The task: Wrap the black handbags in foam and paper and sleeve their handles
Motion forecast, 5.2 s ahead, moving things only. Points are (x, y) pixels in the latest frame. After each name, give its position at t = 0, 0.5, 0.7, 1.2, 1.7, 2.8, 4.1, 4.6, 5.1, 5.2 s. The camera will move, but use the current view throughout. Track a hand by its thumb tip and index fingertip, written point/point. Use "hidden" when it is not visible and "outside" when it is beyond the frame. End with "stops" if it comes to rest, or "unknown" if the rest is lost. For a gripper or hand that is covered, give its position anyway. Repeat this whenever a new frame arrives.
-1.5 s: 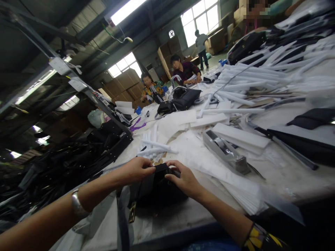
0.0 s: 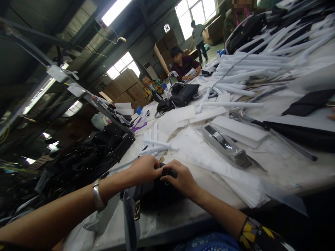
black handbag with gold clasp: (156, 190) (157, 191) (157, 191) (156, 191) (155, 192) (157, 192) (156, 194) (157, 198) (156, 195) (156, 194)
black strap in clear sleeve: (129, 213) (131, 212) (132, 213) (131, 212) (131, 209) (136, 216) (132, 226) (130, 234) (128, 225) (129, 224)
left hand: (163, 170)/(156, 176) (163, 172)/(159, 177) (163, 172)/(160, 176) (160, 172)/(154, 177) (160, 174)/(157, 178) (162, 171)/(162, 176) (158, 174)/(161, 167) (166, 180)/(165, 175) (163, 181)/(163, 174) (163, 181)/(162, 174)
right hand: (162, 178)/(163, 170) (163, 177)/(164, 170) (163, 177)/(163, 171) (162, 180)/(162, 171) (161, 180)/(161, 172) (160, 176)/(160, 170) (167, 174)/(165, 172) (167, 176)/(168, 177) (193, 175)/(191, 177) (196, 174)/(195, 176)

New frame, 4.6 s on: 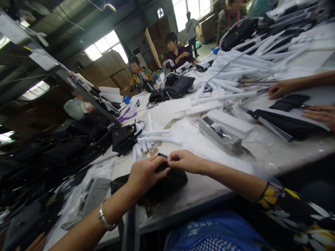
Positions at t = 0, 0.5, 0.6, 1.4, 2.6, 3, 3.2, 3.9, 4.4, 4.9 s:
black handbag with gold clasp: (159, 187) (158, 184) (158, 183) (158, 182) (159, 181) (158, 183) (157, 184) (158, 184) (158, 186) (156, 180)
black strap in clear sleeve: (131, 227) (126, 218) (127, 217) (132, 202) (141, 191) (141, 191) (140, 194) (138, 195) (139, 198) (137, 184)
left hand: (167, 168)/(166, 164) (164, 170)/(163, 163) (164, 169)/(163, 162) (164, 164)/(159, 160) (166, 163)/(165, 162) (165, 167)/(165, 163) (163, 169)/(164, 165) (161, 171)/(163, 166) (161, 170)/(161, 166) (142, 149)/(145, 147)
right hand: (169, 165)/(168, 166) (192, 163)/(190, 165) (195, 162)/(194, 165) (170, 165)/(169, 164) (168, 164)/(170, 163) (167, 166)/(170, 164) (167, 167)/(170, 165) (166, 169)/(168, 165) (165, 171)/(167, 166) (168, 161)/(166, 156)

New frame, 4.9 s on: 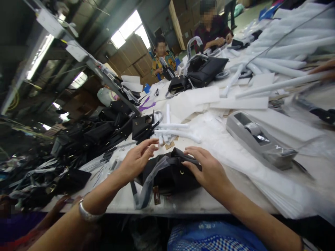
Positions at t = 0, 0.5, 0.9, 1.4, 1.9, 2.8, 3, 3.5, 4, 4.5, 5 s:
black handbag with gold clasp: (169, 178) (161, 181) (161, 181) (161, 181) (161, 181) (161, 181) (161, 181) (159, 181) (142, 196) (139, 201) (141, 202)
black strap in clear sleeve: (150, 181) (146, 186) (103, 163) (155, 110) hidden (145, 190) (200, 208) (180, 218) (167, 212) (163, 202) (151, 201)
left hand: (157, 148)/(161, 144) (144, 199)/(144, 188) (90, 170)/(71, 164) (130, 143)/(137, 137) outside/(9, 45) (89, 166)/(77, 154) (133, 177)/(139, 169) (142, 183)/(146, 173) (111, 177)/(104, 158) (101, 177)/(109, 163) (114, 179)/(122, 164)
right hand: (184, 163)/(183, 157) (162, 165)/(148, 168) (118, 167)/(119, 144) (161, 108)/(180, 125) unknown

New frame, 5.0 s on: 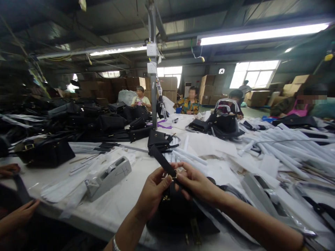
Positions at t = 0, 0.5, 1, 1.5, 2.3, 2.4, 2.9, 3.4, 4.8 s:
black handbag with gold clasp: (179, 213) (185, 210) (186, 217) (191, 217) (186, 215) stops
black strap in clear sleeve: (212, 213) (231, 210) (196, 140) (228, 173) (211, 166) (204, 168) (201, 170) (225, 159) (201, 168)
left hand: (170, 175)/(173, 165) (177, 172)/(176, 168) (189, 175)/(188, 166) (189, 175)/(191, 165) (185, 179)/(182, 177) (185, 179)/(183, 176) (188, 183)/(188, 173) (192, 187)/(195, 179) (186, 182)/(182, 167)
right hand: (176, 175)/(171, 169) (167, 168)/(167, 154) (217, 80)/(199, 88) (193, 172)/(189, 164) (200, 169)/(191, 167) (202, 166)/(192, 166) (206, 163)/(199, 165) (210, 159)/(203, 160) (191, 171)/(188, 173)

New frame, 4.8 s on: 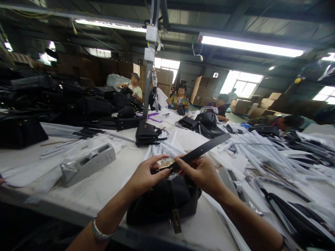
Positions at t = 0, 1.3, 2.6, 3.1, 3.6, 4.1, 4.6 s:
black handbag with gold clasp: (166, 201) (163, 199) (158, 202) (159, 199) (156, 199) (161, 202) (164, 198)
black strap in clear sleeve: (186, 158) (165, 151) (154, 170) (152, 168) (138, 156) (163, 150) (175, 161)
left hand: (171, 170)/(169, 157) (155, 171)/(152, 162) (129, 179)/(137, 169) (98, 194)/(102, 188) (82, 178)/(89, 176) (148, 178)/(150, 166) (144, 181)/(144, 168)
right hand: (177, 160)/(174, 162) (210, 99)/(198, 100) (154, 178)/(154, 168) (162, 170)/(160, 163) (152, 171)/(143, 150) (172, 90)/(154, 110) (160, 138)/(160, 125)

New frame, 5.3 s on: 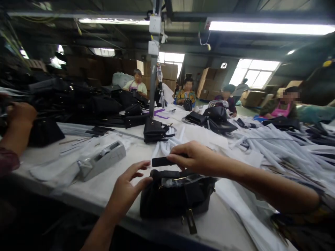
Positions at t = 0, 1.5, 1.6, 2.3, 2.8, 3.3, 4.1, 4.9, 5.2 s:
black handbag with gold clasp: (177, 197) (181, 199) (181, 199) (182, 198) (185, 191) (184, 188) (185, 199) (187, 193) (187, 194)
black strap in clear sleeve: (175, 171) (173, 180) (174, 178) (170, 179) (165, 179) (168, 175) (204, 151) (202, 154) (207, 163)
left hand: (152, 176)/(149, 161) (177, 184)/(175, 175) (174, 183)/(171, 171) (167, 185)/(160, 175) (134, 207)/(129, 197) (131, 202)/(129, 196) (185, 165)/(184, 161) (163, 185)/(163, 181) (167, 183)/(166, 180)
right hand: (168, 159)/(176, 168) (170, 176)/(178, 177) (170, 180)/(173, 171) (176, 181)/(173, 179) (180, 173)/(178, 171) (183, 175)/(171, 165) (196, 176)/(194, 173) (170, 188)/(171, 181) (172, 189)/(169, 183)

